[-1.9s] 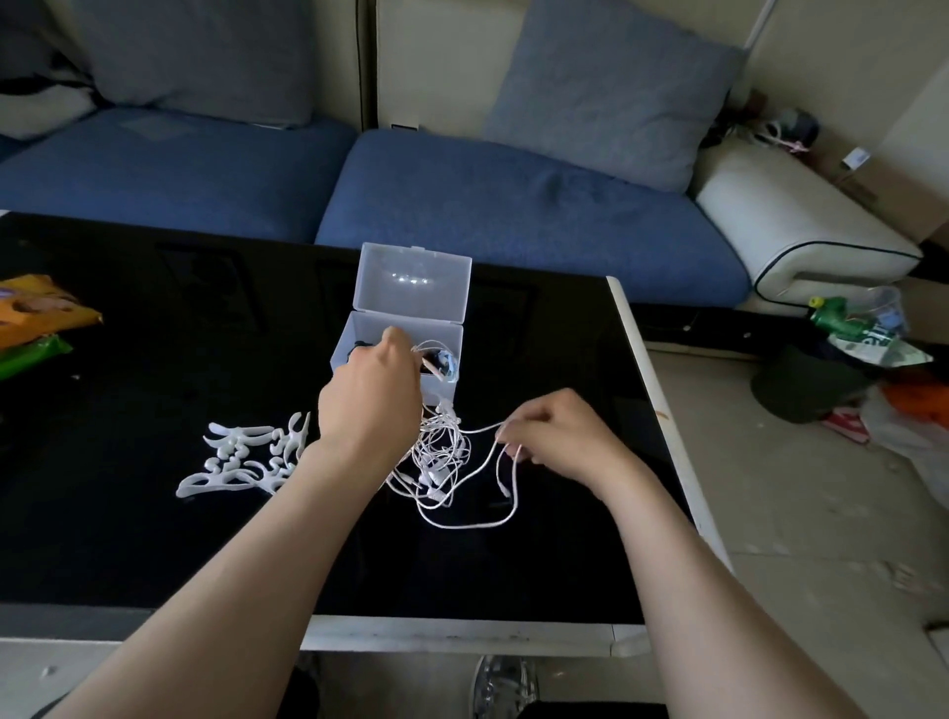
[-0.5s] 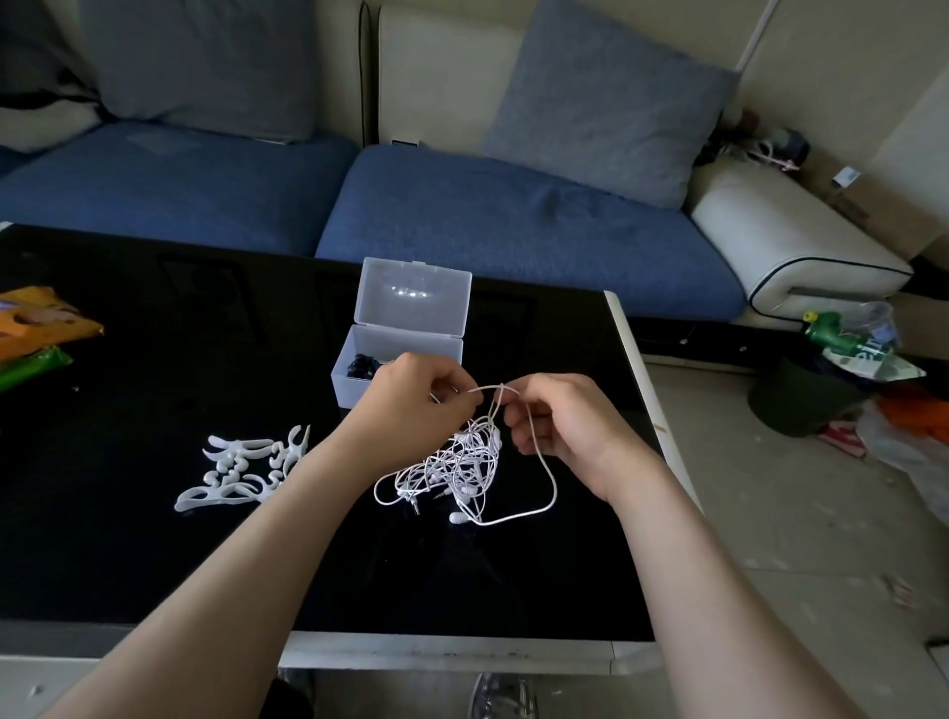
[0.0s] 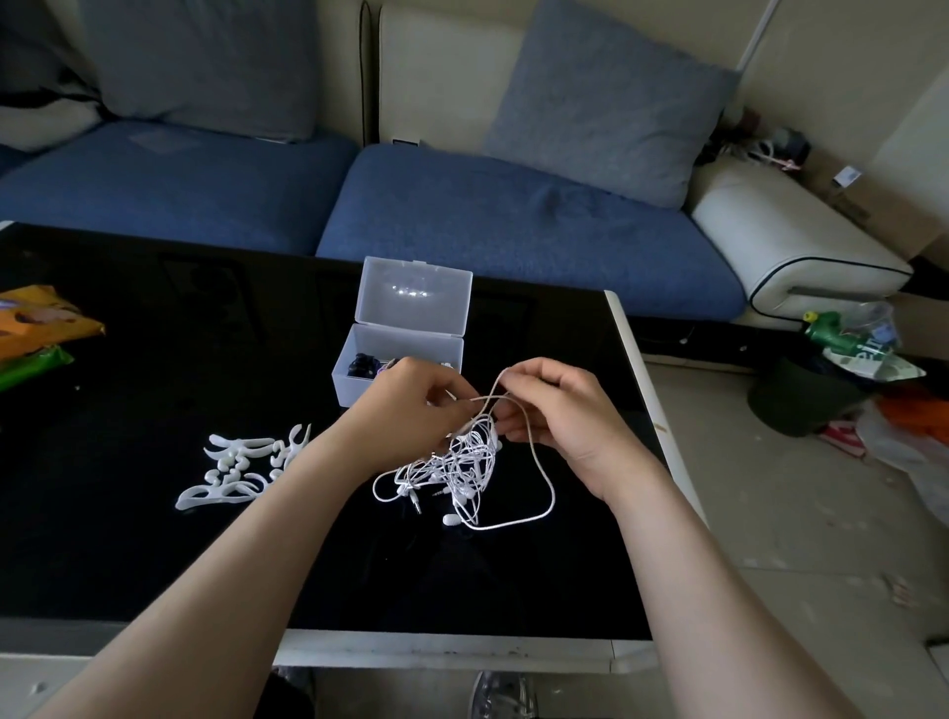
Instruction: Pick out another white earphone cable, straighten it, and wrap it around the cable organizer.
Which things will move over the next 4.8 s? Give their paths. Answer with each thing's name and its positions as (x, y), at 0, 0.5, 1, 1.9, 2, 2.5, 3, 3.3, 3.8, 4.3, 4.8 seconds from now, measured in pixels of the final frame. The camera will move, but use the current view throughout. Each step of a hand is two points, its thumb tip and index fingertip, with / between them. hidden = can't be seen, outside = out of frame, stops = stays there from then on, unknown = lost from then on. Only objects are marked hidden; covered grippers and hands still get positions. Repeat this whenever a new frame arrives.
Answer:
tangled bunch of white earphones: (463, 463) (483, 465) (489, 480) (485, 486) (484, 485) (475, 487) (471, 490) (458, 457) (461, 452) (463, 471) (461, 483)
left hand: (468, 402)/(477, 413) (431, 487)/(471, 525) (450, 470)/(468, 453) (445, 480)/(470, 477) (444, 474)/(465, 485) (453, 482)/(460, 474) (461, 453)/(464, 457) (461, 360)/(470, 375) (451, 367)/(463, 358) (439, 327)/(452, 374) (405, 321)/(413, 383)
right hand: (504, 374)/(498, 386) (553, 378)/(539, 410) (569, 471)/(536, 453) (539, 489)/(510, 504) (530, 479)/(505, 495) (498, 475)/(492, 475) (500, 460)/(497, 458) (544, 439)/(527, 432) (518, 339)/(504, 349) (554, 312)/(540, 337) (560, 385)/(545, 405)

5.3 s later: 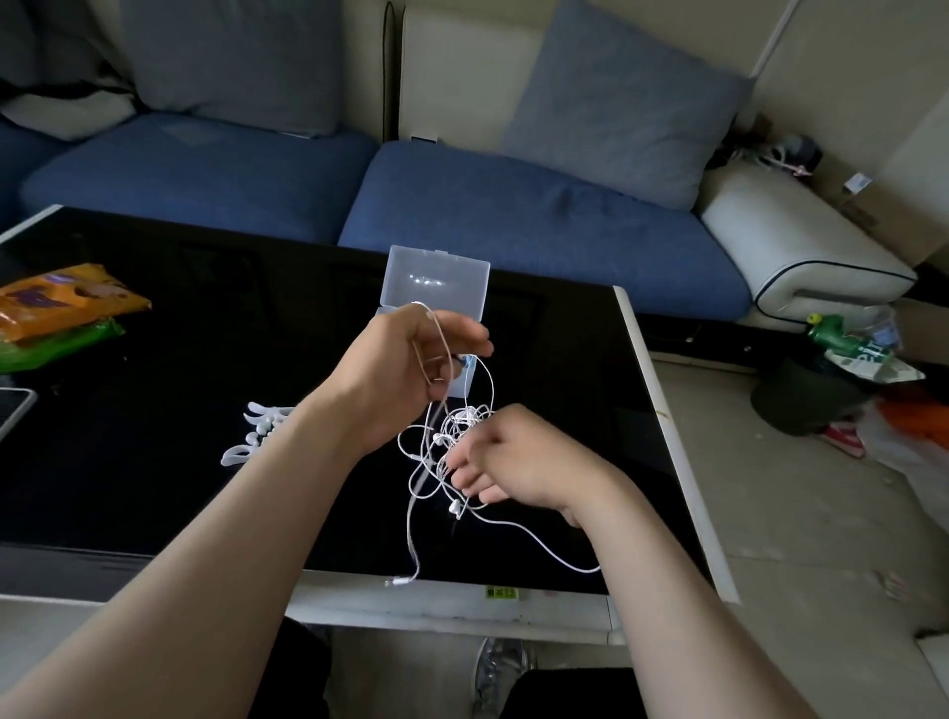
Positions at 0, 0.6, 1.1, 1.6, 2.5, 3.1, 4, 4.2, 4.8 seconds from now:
tangled bunch of white earphones: (445, 452) (469, 518) (472, 477) (472, 470) (470, 467) (453, 471) stops
left hand: (437, 341)/(482, 344) (457, 437)/(519, 457) (433, 428)/(432, 404) (460, 425)/(434, 417) (470, 425)/(476, 411) (470, 384)/(470, 401) (457, 377)/(470, 402) (460, 372)/(469, 393) (419, 370)/(421, 393)
right hand: (482, 451)/(454, 467) (483, 449)/(461, 435) (472, 415)/(484, 443) (495, 383)/(512, 398) (575, 337)/(550, 342) (518, 376)/(512, 354) (446, 399)/(465, 396) (450, 386)/(464, 390) (524, 370)/(516, 359)

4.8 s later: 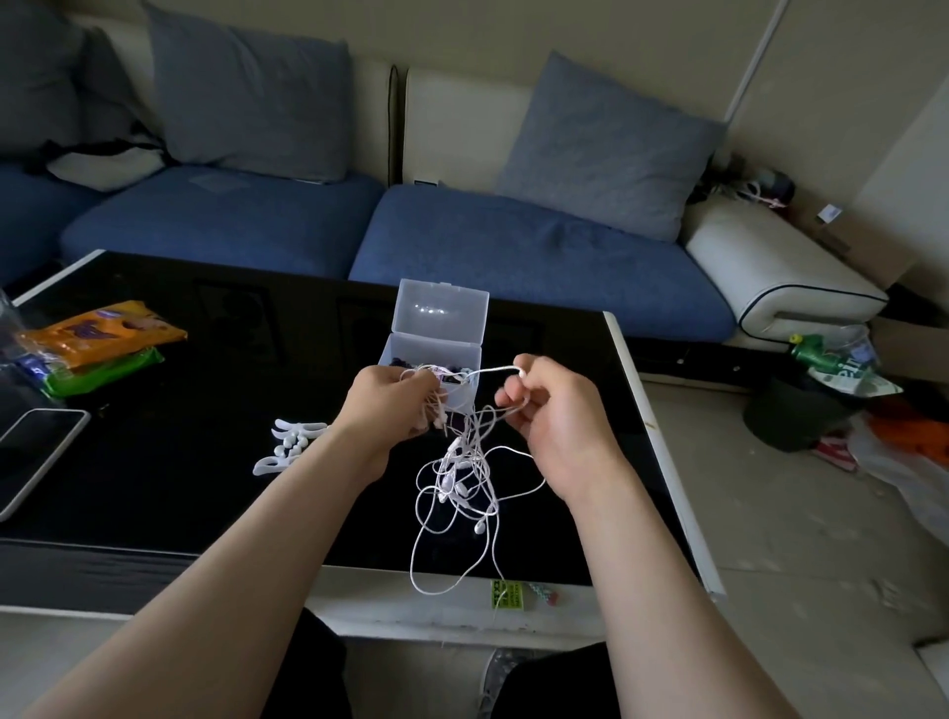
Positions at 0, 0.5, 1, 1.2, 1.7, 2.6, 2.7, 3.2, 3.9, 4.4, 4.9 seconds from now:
tangled bunch of white earphones: (460, 471) (445, 471) (417, 467) (414, 468) (428, 481) (426, 488) (426, 491) (425, 487) stops
left hand: (430, 383)/(433, 402) (438, 360)/(427, 385) (401, 342)/(394, 361) (434, 357)/(422, 372) (460, 392)/(443, 398) (441, 399)/(424, 404) (443, 399)/(424, 405) (421, 411)/(405, 419) (412, 395)/(400, 415) (413, 394)/(403, 409) (407, 376)/(411, 383)
right hand: (519, 379)/(512, 369) (494, 364)/(470, 374) (445, 454)/(433, 454) (440, 455)/(432, 450) (465, 403)/(460, 427) (488, 429)/(465, 414) (464, 415)/(463, 443) (571, 341)/(550, 341) (493, 420)/(491, 419) (576, 356)/(561, 361) (541, 429)/(569, 440)

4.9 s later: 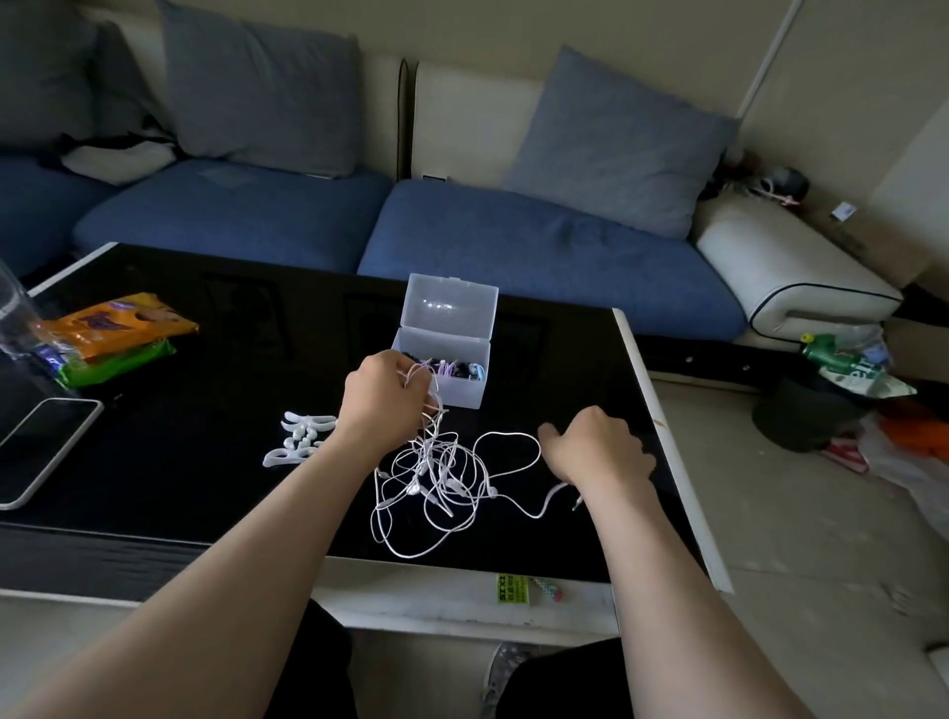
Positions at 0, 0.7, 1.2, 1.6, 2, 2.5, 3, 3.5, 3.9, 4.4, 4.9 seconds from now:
tangled bunch of white earphones: (440, 477) (424, 479) (442, 469) (466, 454) (473, 458) (459, 458) (457, 465) (450, 469) (462, 460) (446, 446) (447, 438)
left hand: (417, 369)/(421, 377) (427, 368)/(429, 376) (438, 399)/(424, 358) (384, 404)/(380, 371) (462, 389)/(481, 357) (455, 362)/(445, 367) (457, 391)/(449, 402) (433, 396)/(481, 385) (441, 384)/(461, 397) (444, 348)/(454, 382) (452, 334)/(471, 368)
right hand: (550, 425)/(578, 437) (441, 466)/(441, 464) (458, 421)/(458, 440) (503, 382)/(491, 398) (506, 377)/(488, 391) (514, 377)/(498, 388) (565, 359)/(542, 362) (537, 352)/(522, 365) (554, 341)/(538, 350) (516, 354)/(482, 361) (470, 341)/(472, 338)

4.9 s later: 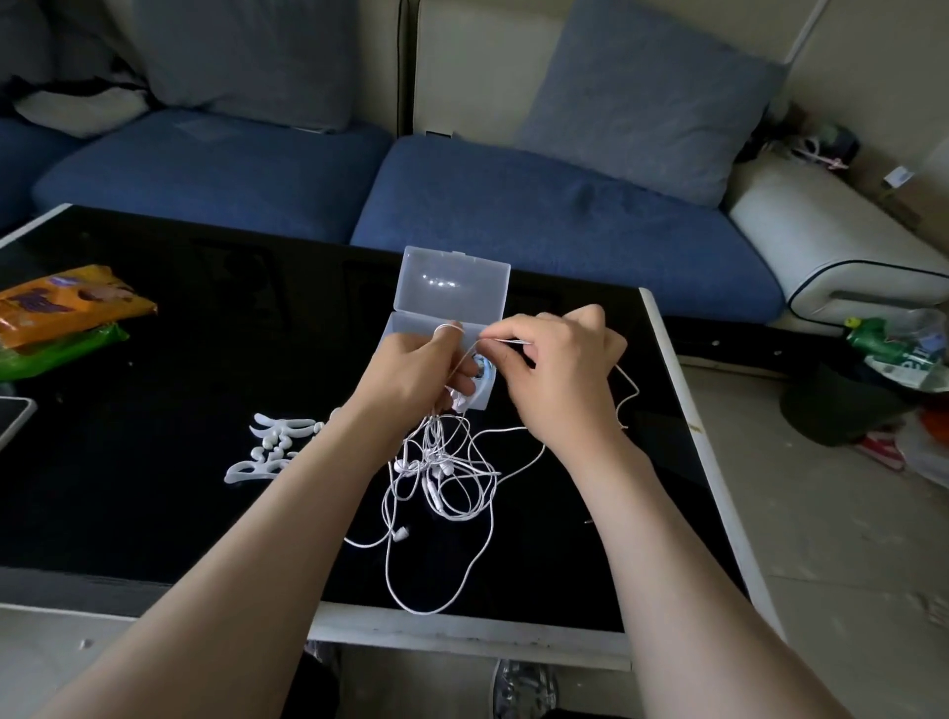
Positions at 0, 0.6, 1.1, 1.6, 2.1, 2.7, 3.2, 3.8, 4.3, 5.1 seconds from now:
tangled bunch of white earphones: (445, 463) (443, 441) (448, 430) (448, 444) (460, 440) (474, 428) (483, 420) (486, 419) (481, 435) (480, 438)
left hand: (453, 328)/(477, 371) (468, 298)/(492, 391) (473, 311)/(490, 388) (482, 385)/(464, 408) (472, 393)/(464, 418) (479, 389)/(481, 375) (482, 376)/(492, 362) (460, 378)/(482, 363) (455, 400)/(494, 388) (475, 389)/(485, 391)
right hand: (476, 338)/(478, 334) (609, 283)/(594, 286) (638, 305)/(623, 302) (620, 308)/(615, 308) (648, 313)/(628, 308) (655, 308)/(640, 302) (652, 313)/(639, 304) (653, 323)/(636, 314) stops

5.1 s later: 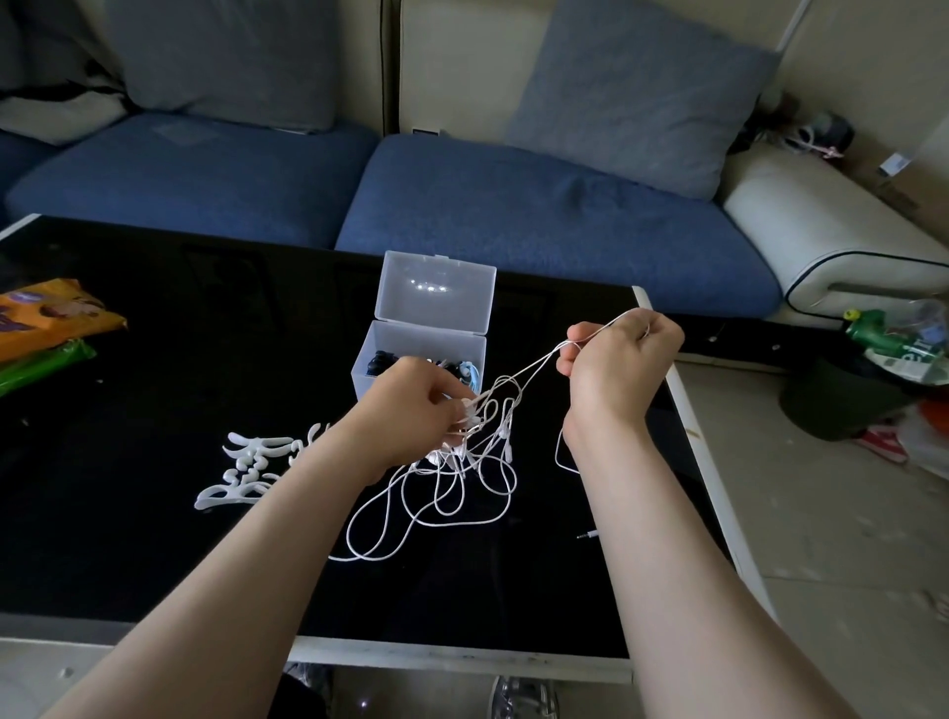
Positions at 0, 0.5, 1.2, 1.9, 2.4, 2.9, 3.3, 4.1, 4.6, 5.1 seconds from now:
tangled bunch of white earphones: (464, 457) (462, 455) (449, 471) (427, 485) (436, 496) (458, 507) (462, 496) (431, 518) (416, 511) (409, 525)
left hand: (458, 404)/(469, 406) (428, 392)/(440, 404) (427, 368)/(447, 406) (424, 365)/(413, 419) (496, 405)/(450, 430) (503, 489)/(508, 433) (477, 434)/(479, 452) (470, 454)/(447, 452) (475, 461)/(441, 440) (478, 492)/(436, 458)
right hand: (642, 328)/(625, 318) (634, 321)/(619, 313) (610, 323)/(597, 322) (603, 309)/(587, 309) (581, 310)/(565, 310) (592, 293)/(571, 306) (622, 307)/(611, 300) (698, 341)/(684, 333) (548, 401)/(527, 390) (462, 444)/(464, 452)

